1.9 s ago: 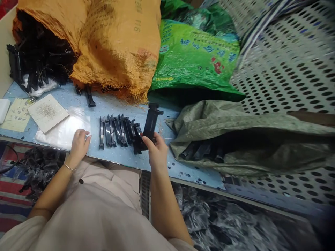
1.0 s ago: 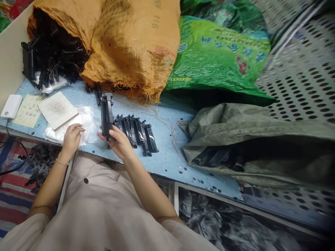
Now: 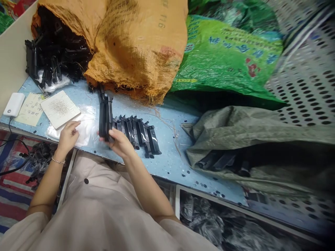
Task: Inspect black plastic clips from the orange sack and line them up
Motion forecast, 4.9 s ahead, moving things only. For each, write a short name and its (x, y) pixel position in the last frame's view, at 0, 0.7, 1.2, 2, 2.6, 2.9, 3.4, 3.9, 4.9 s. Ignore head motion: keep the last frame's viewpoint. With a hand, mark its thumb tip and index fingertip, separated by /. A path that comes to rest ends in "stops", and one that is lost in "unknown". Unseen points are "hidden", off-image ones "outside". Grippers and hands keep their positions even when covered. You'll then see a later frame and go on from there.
black plastic clip bunch: (105, 117) (77, 130) hidden hidden hidden hidden hidden hidden hidden
black plastic clip bunch: (117, 125) (117, 125) (113, 131) (101, 126) (108, 124) (101, 145) (74, 146) hidden hidden
black plastic clip bunch: (128, 130) (128, 130) (128, 130) (128, 130) (128, 130) (128, 130) (128, 130) (118, 134) (93, 121)
left hand: (78, 131)/(82, 123) (82, 156)/(89, 145) (60, 158)/(59, 157) (87, 132)/(85, 133) (84, 137)/(90, 134) (85, 136)/(89, 123) (73, 165)/(78, 158) (61, 155)/(59, 154) (76, 129)/(78, 128)
right hand: (106, 132)/(101, 132) (88, 153)/(86, 142) (118, 140)/(120, 131) (103, 136)/(104, 136) (109, 135)/(111, 135) (109, 152)/(105, 152) (107, 143)/(105, 138) (125, 139)/(125, 134) (91, 128)/(93, 129)

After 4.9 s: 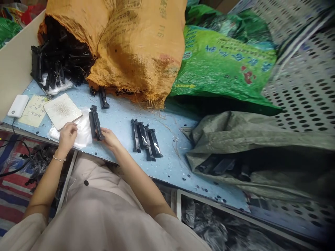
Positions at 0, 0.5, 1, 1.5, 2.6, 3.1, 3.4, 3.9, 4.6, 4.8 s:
black plastic clip bunch: (95, 123) (90, 139) (82, 132) hidden hidden hidden hidden hidden hidden hidden
black plastic clip bunch: (139, 135) (139, 135) (139, 135) (131, 133) (109, 137) (91, 134) hidden hidden hidden hidden
black plastic clip bunch: (152, 144) (152, 144) (152, 144) (152, 144) (152, 144) (152, 144) (150, 141) (119, 132) (111, 128) (103, 131)
left hand: (78, 131)/(80, 130) (80, 142)/(89, 133) (88, 158)/(94, 148) (59, 155)/(59, 156) (82, 133)/(88, 127) (92, 157)/(99, 145) (55, 160)/(55, 158) (100, 134)/(98, 133) (89, 133)/(87, 132) (95, 135)/(91, 134)
right hand: (93, 129)/(94, 131) (90, 142)/(90, 143) (90, 149)/(88, 142) (136, 138)/(137, 130) (107, 143)/(105, 144) (92, 146)/(91, 146) (154, 143)/(156, 138) (121, 139)/(117, 138) (111, 134)/(109, 135) (104, 138)/(101, 137)

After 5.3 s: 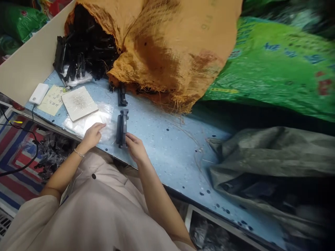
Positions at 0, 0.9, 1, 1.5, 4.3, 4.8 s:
black plastic clip bunch: (122, 129) (100, 126) (96, 125) (54, 158) hidden hidden
left hand: (98, 134)/(107, 127) (105, 144)/(111, 139) (102, 142)/(107, 139) (53, 150)/(55, 149) (52, 145)/(52, 148) (56, 161)/(54, 162)
right hand: (123, 136)/(120, 134) (105, 136)/(103, 138) (105, 134)/(102, 138) (97, 136)/(94, 128) (78, 122)/(77, 113) (70, 152)/(66, 149)

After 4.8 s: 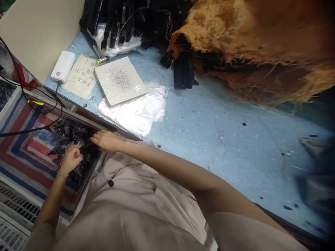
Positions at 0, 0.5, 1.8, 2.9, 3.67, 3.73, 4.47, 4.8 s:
left hand: (81, 154)/(79, 156) (83, 144)/(81, 141) (104, 145)/(102, 137) (98, 151)/(96, 144) (87, 140)/(85, 136) (86, 139)/(84, 135) (91, 143)/(88, 137) (96, 142)/(96, 140)
right hand: (98, 145)/(93, 141) (105, 150)/(98, 144) (102, 147)/(101, 146) (101, 146)/(101, 144) (101, 145)/(102, 144) (102, 145)/(102, 144) (103, 147)/(102, 145) (103, 146)/(99, 144)

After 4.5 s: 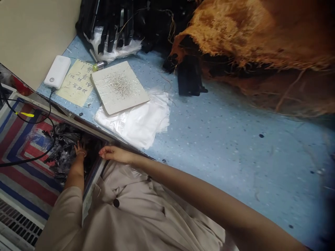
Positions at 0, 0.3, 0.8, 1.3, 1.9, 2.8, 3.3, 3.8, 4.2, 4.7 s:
square speckled white tile: (120, 88) (120, 88) (120, 88) (123, 80) (124, 83) (110, 81) (99, 85) stops
stack of clear plastic bags: (138, 120) (138, 120) (138, 120) (148, 122) (148, 128) (130, 122) (145, 118) stops
large printed orange woven sack: (262, 42) (262, 42) (262, 42) (262, 42) (262, 42) (262, 42) outside outside outside outside
left hand: (88, 149)/(85, 143) (93, 150)/(93, 147) (114, 163)/(109, 162) (128, 108)/(123, 105) (145, 124)/(150, 120) (110, 103)/(121, 83) (145, 95)/(158, 78) outside outside outside
right hand: (100, 158)/(98, 154) (98, 158)/(94, 155) (122, 171)/(112, 152) (178, 122)/(168, 109) (160, 104)/(154, 102) (126, 119)/(125, 108) (299, 63)/outside unknown

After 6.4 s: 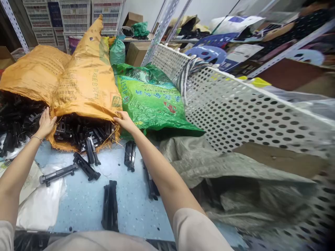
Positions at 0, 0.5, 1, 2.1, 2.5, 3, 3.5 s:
large printed orange woven sack: (85, 87) (84, 100) stops
black plastic clip pair: (110, 206) (108, 203) (94, 213) outside stops
black plastic clip pair: (86, 167) (86, 167) (86, 167) (89, 165) (81, 206) (69, 204) (73, 219)
left hand: (56, 117)/(49, 107) (58, 162)/(42, 142) (98, 218)/(94, 190) (82, 197)/(80, 195) (81, 200)/(86, 183) (66, 193)/(70, 197) (47, 198)/(59, 183)
right hand: (113, 117)/(114, 112) (104, 199)/(115, 179) (103, 210)/(100, 196) (92, 168)/(93, 166) (90, 187)/(92, 188) (74, 233)/(81, 230) (68, 179)/(68, 180)

